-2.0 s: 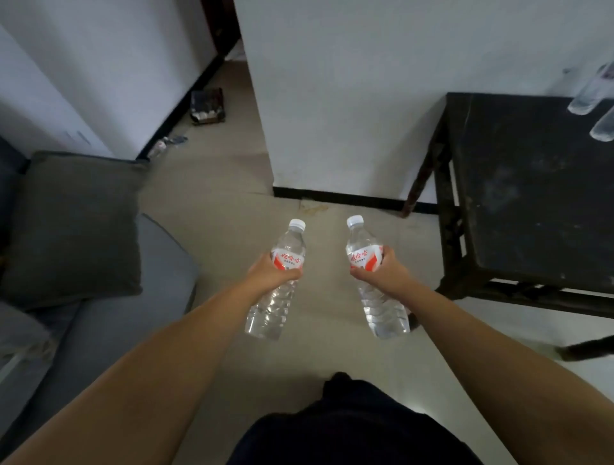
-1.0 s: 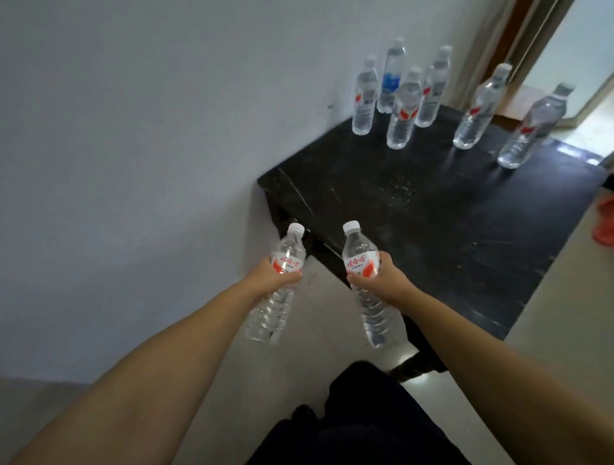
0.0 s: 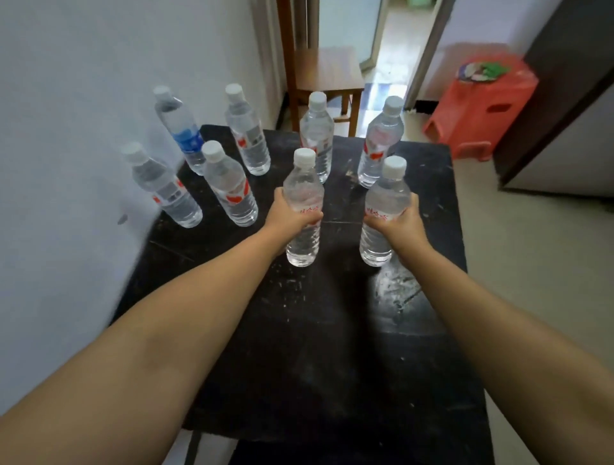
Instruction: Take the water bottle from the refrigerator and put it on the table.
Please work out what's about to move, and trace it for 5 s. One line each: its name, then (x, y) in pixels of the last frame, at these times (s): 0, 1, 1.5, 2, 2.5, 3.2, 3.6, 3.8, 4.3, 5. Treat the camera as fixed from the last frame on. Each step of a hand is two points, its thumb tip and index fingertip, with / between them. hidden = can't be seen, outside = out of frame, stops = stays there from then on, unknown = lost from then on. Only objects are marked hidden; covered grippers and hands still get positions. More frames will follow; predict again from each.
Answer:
clear water bottle with red-white label: (303, 207) (318, 190) (318, 190) (318, 190) hidden hidden hidden hidden hidden hidden
left hand: (322, 215)/(296, 193) (293, 245)/(270, 220) (187, 347)/(182, 343) outside outside outside outside outside outside outside
right hand: (363, 219)/(392, 195) (368, 256)/(384, 245) (261, 316)/(259, 311) outside outside outside outside outside outside outside

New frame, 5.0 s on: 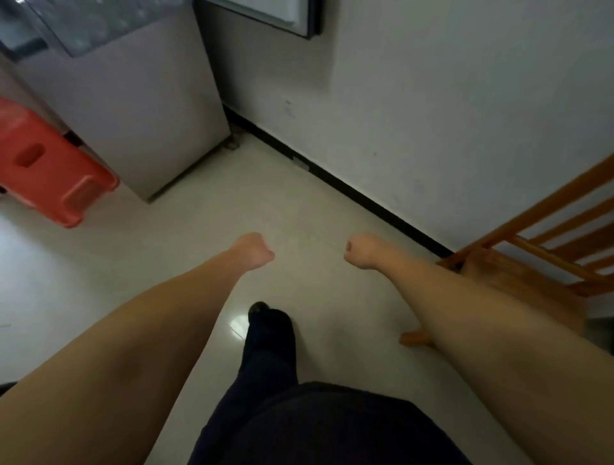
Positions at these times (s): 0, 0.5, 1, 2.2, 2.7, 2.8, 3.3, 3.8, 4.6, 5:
clear water bottle with red-white label: hidden outside outside outside outside outside outside outside (206, 29) (246, 58)
clear water bottle with red-white label: hidden outside outside outside outside outside outside outside (247, 35) (297, 72)
left hand: (269, 254)/(264, 258) (188, 133)/(187, 141) (150, 21)/(153, 30) unknown
right hand: (348, 254)/(353, 262) (254, 137)/(260, 144) (190, 10)/(194, 18) outside outside outside outside outside (221, 9)/(233, 15) (279, 45)/(288, 47)

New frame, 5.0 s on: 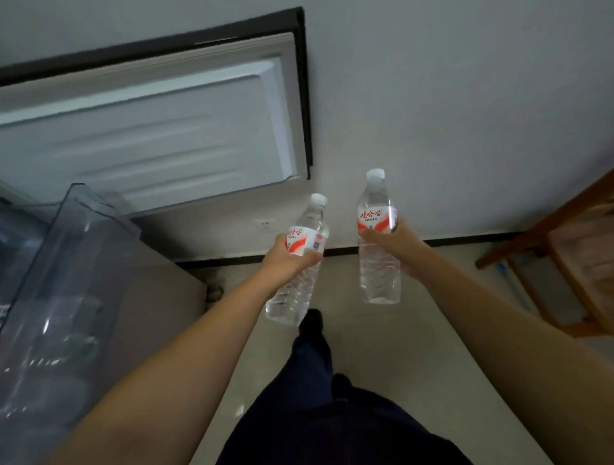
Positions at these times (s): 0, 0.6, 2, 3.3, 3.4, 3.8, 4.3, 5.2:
clear water bottle with red-white label: (298, 261) (406, 204) outside outside outside hidden hidden hidden
clear water bottle with red-white label: (379, 239) (483, 235) outside outside hidden hidden hidden hidden
left hand: (320, 252)/(300, 239) (430, 202)/(416, 188) outside outside outside unknown
right hand: (357, 234)/(364, 226) (466, 215)/(494, 217) outside outside unknown

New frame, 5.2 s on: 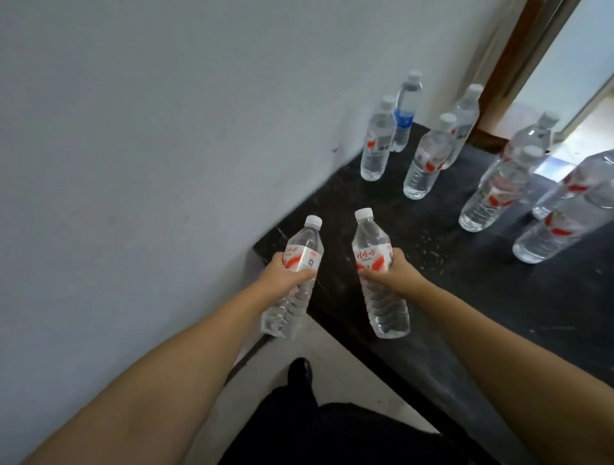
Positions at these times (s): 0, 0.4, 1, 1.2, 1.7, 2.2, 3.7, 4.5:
clear water bottle with red-white label: (294, 278) (335, 191) (349, 169) (348, 169) (349, 170) (349, 170) hidden hidden
clear water bottle with red-white label: (380, 274) (402, 204) (402, 188) (402, 192) (402, 191) (402, 191) hidden hidden
left hand: (314, 270)/(293, 257) (348, 201)/(332, 181) (357, 184)/(343, 162) (356, 185)/(342, 162) (320, 218)/(313, 209) (300, 241)/(294, 235) outside unknown
right hand: (357, 272)/(378, 251) (384, 214)/(408, 200) (383, 201)/(410, 186) (383, 205)/(411, 191) (383, 249)/(383, 247) (355, 245)/(353, 248) outside unknown

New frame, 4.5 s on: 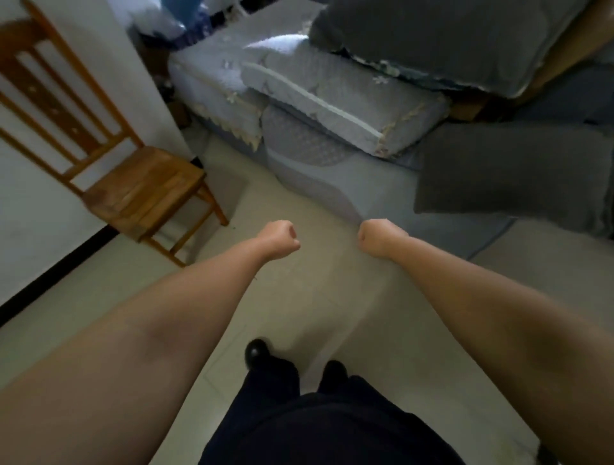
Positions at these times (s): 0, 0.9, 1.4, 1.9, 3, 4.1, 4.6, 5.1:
left hand: (296, 239)/(292, 236) (22, 288)/(28, 293) outside outside outside outside outside unknown
right hand: (364, 239)/(363, 243) (87, 245)/(98, 247) outside outside outside outside outside unknown

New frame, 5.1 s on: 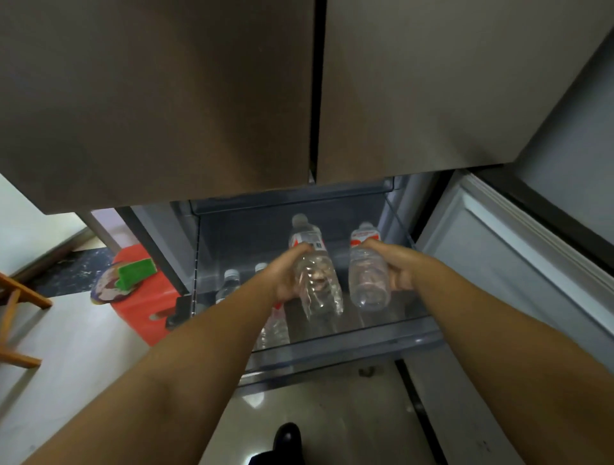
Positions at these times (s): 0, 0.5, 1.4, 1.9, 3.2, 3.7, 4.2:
clear water bottle with red-white label: (315, 268) (354, 297) outside outside hidden hidden hidden
clear water bottle with red-white label: (368, 267) (417, 279) outside outside hidden hidden hidden
left hand: (317, 250)/(325, 259) (354, 251)/(381, 271) outside outside unknown
right hand: (353, 247)/(354, 259) (405, 247)/(382, 256) outside outside unknown

